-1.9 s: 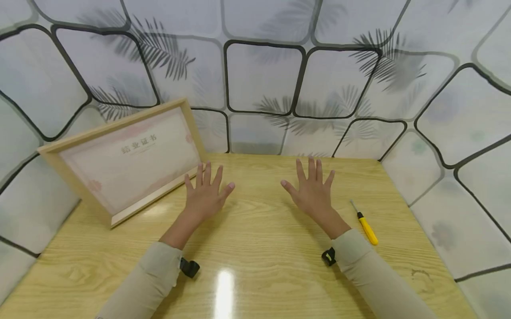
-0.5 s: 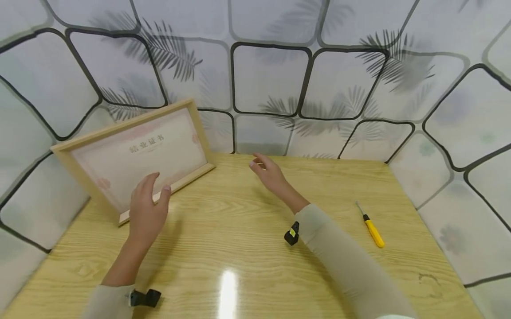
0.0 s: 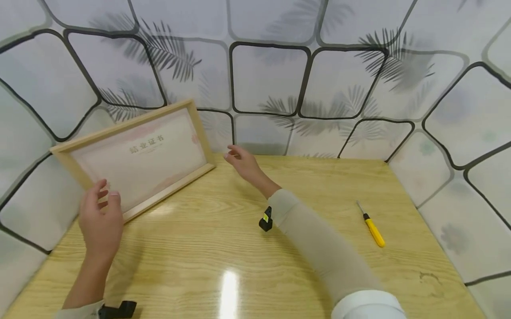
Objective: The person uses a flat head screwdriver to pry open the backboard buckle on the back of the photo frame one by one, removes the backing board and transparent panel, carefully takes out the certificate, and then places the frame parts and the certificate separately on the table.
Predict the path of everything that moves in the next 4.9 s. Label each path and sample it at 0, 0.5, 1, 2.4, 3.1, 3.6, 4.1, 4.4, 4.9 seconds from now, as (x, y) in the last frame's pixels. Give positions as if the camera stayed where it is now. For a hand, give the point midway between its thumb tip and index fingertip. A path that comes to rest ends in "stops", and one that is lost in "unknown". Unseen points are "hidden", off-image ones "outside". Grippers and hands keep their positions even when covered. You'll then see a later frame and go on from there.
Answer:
wooden photo frame with certificate: (142, 162) (142, 162) (142, 162) (146, 163) (165, 165) (184, 166) (208, 164) (223, 164) (248, 165)
left hand: (112, 185) (77, 191) (78, 190) (91, 186) (108, 184) (125, 181) (150, 175) (165, 171) (190, 167)
right hand: (226, 150) (215, 142) (211, 137) (211, 140) (229, 146) (246, 150) (268, 155) (282, 159) (306, 166)

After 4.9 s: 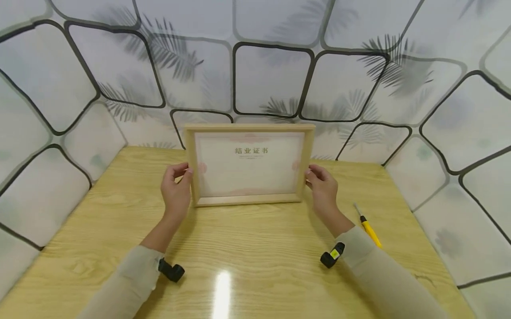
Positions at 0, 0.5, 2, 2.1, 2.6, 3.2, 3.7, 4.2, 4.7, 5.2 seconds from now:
wooden photo frame with certificate: (249, 166) (268, 166) (272, 165) (272, 165) (272, 166) (273, 166) (272, 160) (271, 160) (271, 168) (271, 177)
left hand: (190, 167) (209, 164) (213, 160) (213, 157) (213, 134) (213, 123) (209, 121) (208, 126) (204, 139) (201, 160)
right hand: (306, 168) (325, 172) (329, 169) (330, 166) (337, 144) (340, 131) (340, 128) (342, 136) (347, 149) (349, 169)

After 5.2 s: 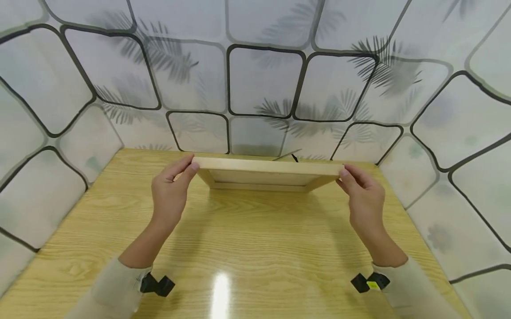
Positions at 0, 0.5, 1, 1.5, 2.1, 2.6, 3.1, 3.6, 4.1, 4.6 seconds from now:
wooden photo frame with certificate: (264, 175) (266, 182) (266, 189) (264, 195) (265, 197) (265, 197) (264, 197) (264, 196) (264, 198) (266, 199)
left hand: (195, 159) (198, 178) (202, 199) (206, 212) (208, 219) (209, 220) (208, 214) (210, 208) (209, 207) (210, 200)
right hand: (341, 167) (340, 181) (333, 199) (329, 211) (324, 218) (322, 220) (322, 218) (322, 217) (321, 221) (319, 231)

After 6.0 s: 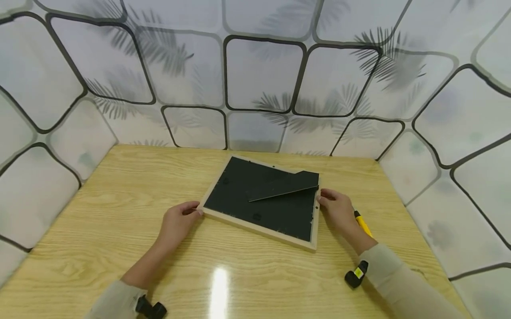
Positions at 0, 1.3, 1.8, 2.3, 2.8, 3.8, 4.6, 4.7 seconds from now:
wooden photo frame with certificate: (263, 198) (269, 207) (267, 207) (265, 212) (263, 214) (267, 214) (263, 210) (263, 209)
left hand: (202, 206) (203, 195) (204, 195) (204, 188) (208, 182) (221, 194) (223, 186) (223, 186)
right hand: (319, 193) (333, 199) (327, 197) (324, 213) (318, 220) (308, 210) (304, 215) (304, 215)

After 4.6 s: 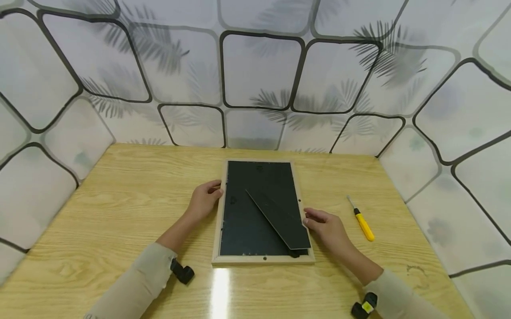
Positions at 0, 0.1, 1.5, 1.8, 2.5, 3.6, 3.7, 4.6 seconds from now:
yellow-handled screwdriver: (361, 220) (361, 220) (363, 217) (362, 218) (359, 217) (314, 194) (308, 191) (264, 182)
left hand: (221, 184) (221, 185) (222, 199) stops
right hand: (303, 213) (303, 214) (364, 219) (364, 222) (362, 223) (322, 199) (316, 196) (274, 185)

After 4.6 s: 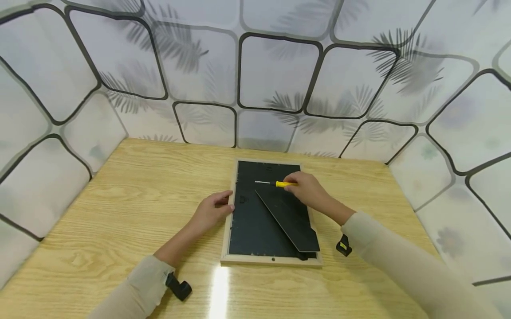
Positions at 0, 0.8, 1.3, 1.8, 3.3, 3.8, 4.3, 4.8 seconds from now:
yellow-handled screwdriver: (278, 183) (262, 184) (260, 183) (258, 181) (253, 171) (246, 167) (240, 165) (248, 168)
right hand: (284, 187) (267, 187) (265, 185) (263, 182) (253, 171) (244, 166) (237, 164) (248, 168)

